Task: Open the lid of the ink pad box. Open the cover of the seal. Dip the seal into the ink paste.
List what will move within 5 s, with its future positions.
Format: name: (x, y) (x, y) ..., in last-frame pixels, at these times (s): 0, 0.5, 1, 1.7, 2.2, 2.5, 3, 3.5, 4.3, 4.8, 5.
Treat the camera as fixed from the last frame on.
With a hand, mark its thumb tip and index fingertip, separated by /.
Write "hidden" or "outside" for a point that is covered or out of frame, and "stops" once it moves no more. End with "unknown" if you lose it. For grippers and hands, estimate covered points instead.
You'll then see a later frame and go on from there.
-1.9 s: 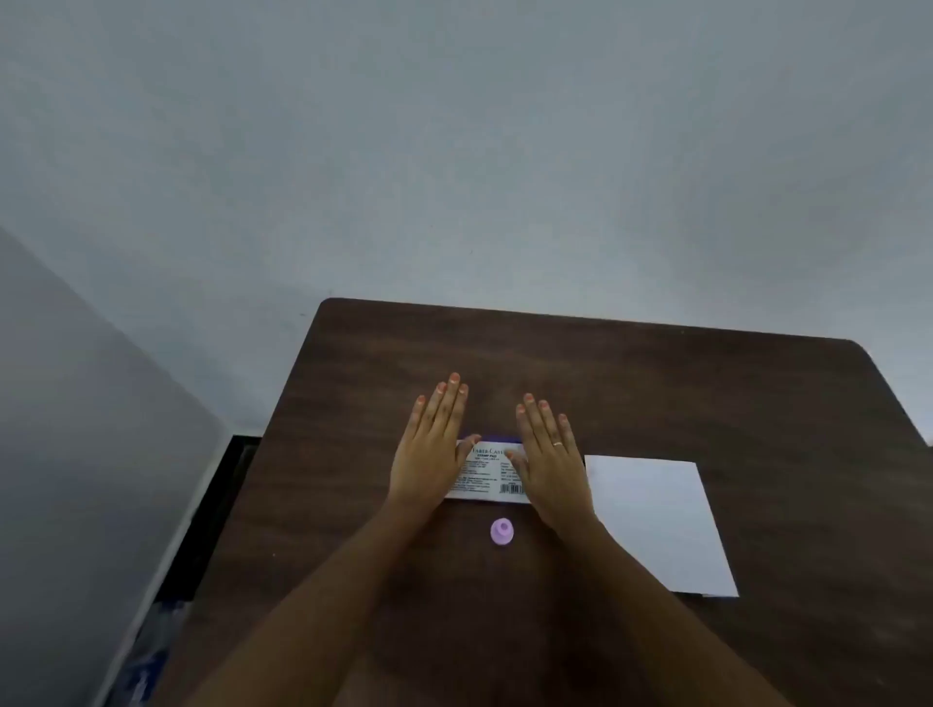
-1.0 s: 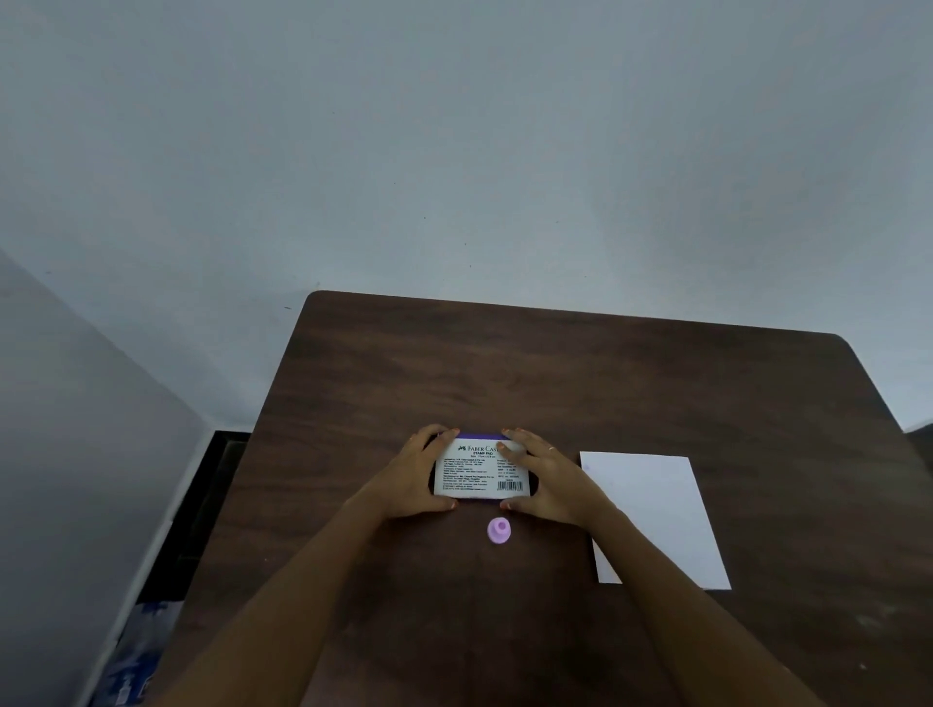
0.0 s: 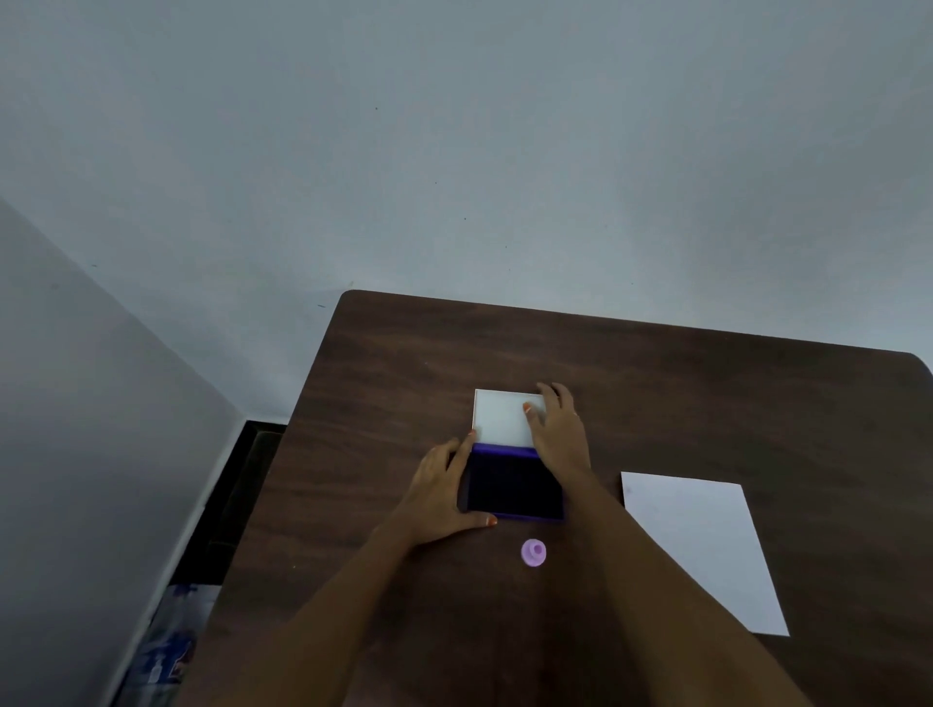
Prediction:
small pink seal stamp: (534, 550) (534, 550) (533, 549) (555, 525) (578, 518) (580, 509) (560, 486) (525, 460) (497, 456) (488, 460) (485, 462)
pink seal cover with yellow smiley: (534, 560) (534, 560) (530, 560) (538, 538) (528, 566) stops
left hand: (495, 518)/(472, 427) (495, 520)/(471, 426) (489, 521)/(480, 465) (548, 549)/(541, 523) (534, 580)/(534, 544) (540, 581)/(535, 543) (517, 524)/(510, 503) (456, 462)/(457, 464) (481, 514)/(475, 438) stops
right hand: (529, 402)/(540, 383) (545, 420)/(553, 402) (530, 548)/(531, 523) (551, 526)/(545, 521) (582, 511)/(561, 515) (581, 497)/(554, 504) (559, 478)/(546, 471) (533, 458)/(527, 449) (492, 445)/(496, 455) (480, 451)/(496, 444) (477, 453)/(497, 442)

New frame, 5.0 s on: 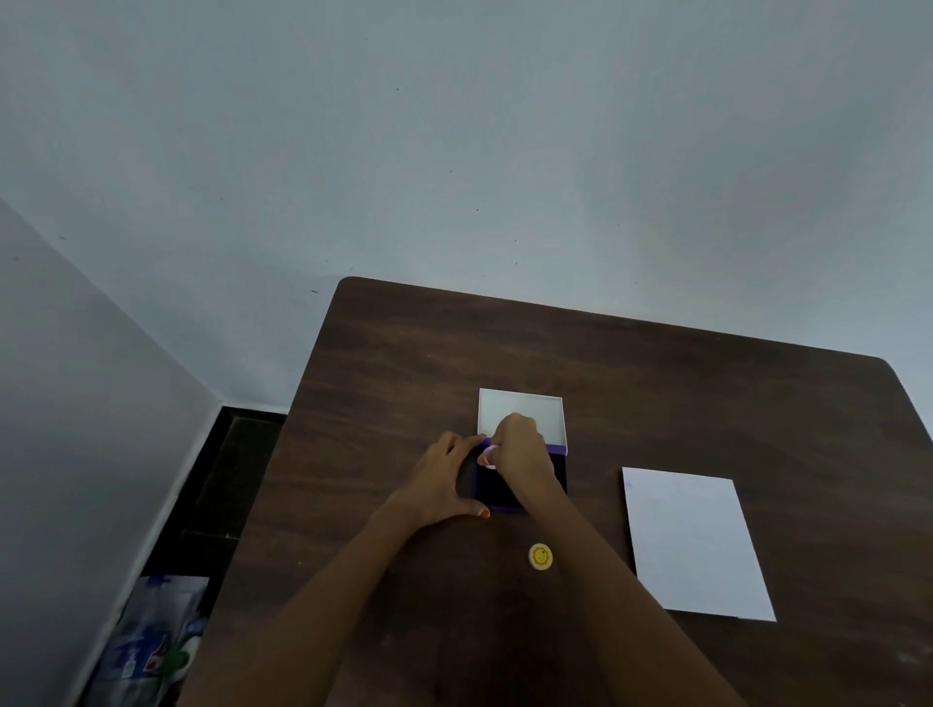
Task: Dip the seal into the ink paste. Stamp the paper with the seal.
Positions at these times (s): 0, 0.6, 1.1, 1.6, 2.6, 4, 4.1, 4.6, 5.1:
small pink seal stamp: (490, 456) (486, 456) (500, 453) (655, 478) (660, 476) (627, 485) (626, 486) (630, 487) (631, 477)
left hand: (489, 509)/(484, 432) (490, 509)/(482, 434) (487, 513)/(485, 436) (552, 482)/(532, 424) (634, 547)/(620, 474) stops
right hand: (484, 448)/(503, 437) (482, 450)/(498, 430) (503, 443)/(503, 454) (660, 478)/(648, 471) (661, 469)/(661, 469) (630, 483)/(630, 486) (630, 485)/(627, 486) (629, 483)/(624, 483) (631, 475)/(636, 474)

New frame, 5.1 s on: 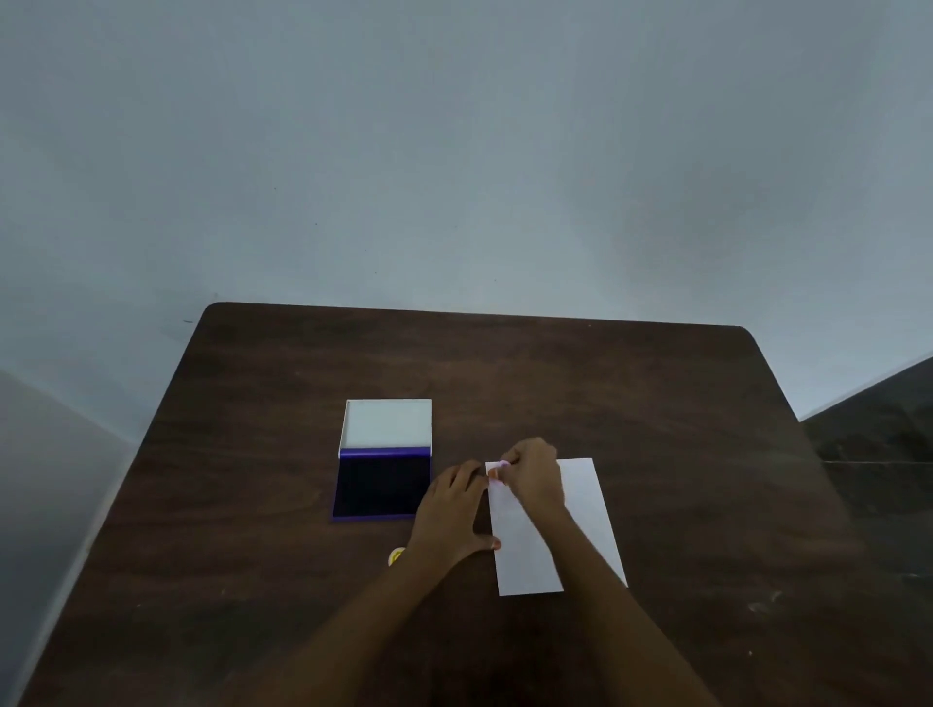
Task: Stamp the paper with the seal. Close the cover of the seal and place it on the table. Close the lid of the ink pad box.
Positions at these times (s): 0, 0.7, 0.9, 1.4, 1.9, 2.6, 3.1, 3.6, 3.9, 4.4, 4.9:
small pink seal stamp: (499, 468) (583, 489) (579, 499) (487, 539) (442, 561) (442, 547) (447, 547) (448, 539) (433, 545) (407, 550) (408, 550)
pink seal cover with yellow smiley: (397, 557) (397, 557) (397, 557) (404, 559) (403, 551) (422, 549) (428, 553) (431, 542) (419, 548) (406, 559) (407, 561)
left hand: (503, 535)/(488, 463) (500, 537)/(487, 470) (498, 534)/(485, 466) (426, 562)/(422, 510) (407, 552)/(410, 531) (418, 548)/(431, 530) (432, 555)/(440, 539) (428, 548)/(438, 533) (395, 535)/(405, 532) (331, 452)/(325, 439) (335, 441)/(330, 430)
right hand: (496, 466)/(505, 465) (579, 487)/(571, 491) (574, 498)/(567, 502) (488, 536)/(484, 536) (448, 552)/(439, 556) (427, 542)/(433, 532) (430, 543)/(439, 530) (429, 541)/(444, 527) (429, 528)/(429, 534) (398, 546)/(405, 534) (451, 445)/(454, 436)

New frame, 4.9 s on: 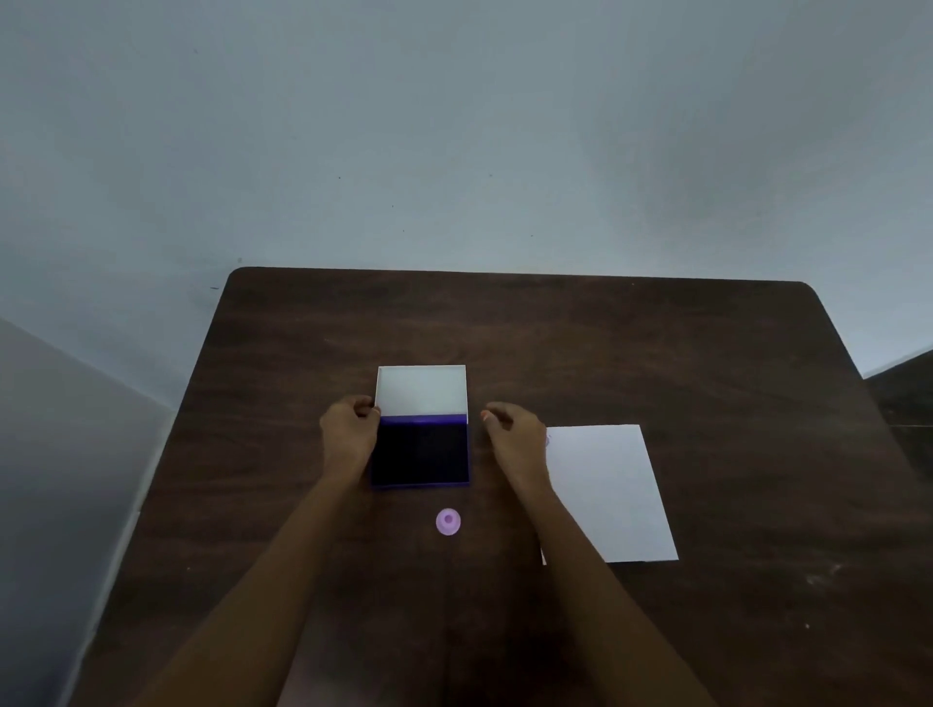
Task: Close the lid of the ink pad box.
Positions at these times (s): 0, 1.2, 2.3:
purple ink pad box with white hinged lid: (421, 420) (419, 424) (418, 451)
left hand: (369, 409)/(363, 397) (362, 420)/(367, 400) (372, 482)/(374, 479)
right hand: (489, 412)/(490, 403) (471, 405)/(469, 390) (462, 481)/(461, 470)

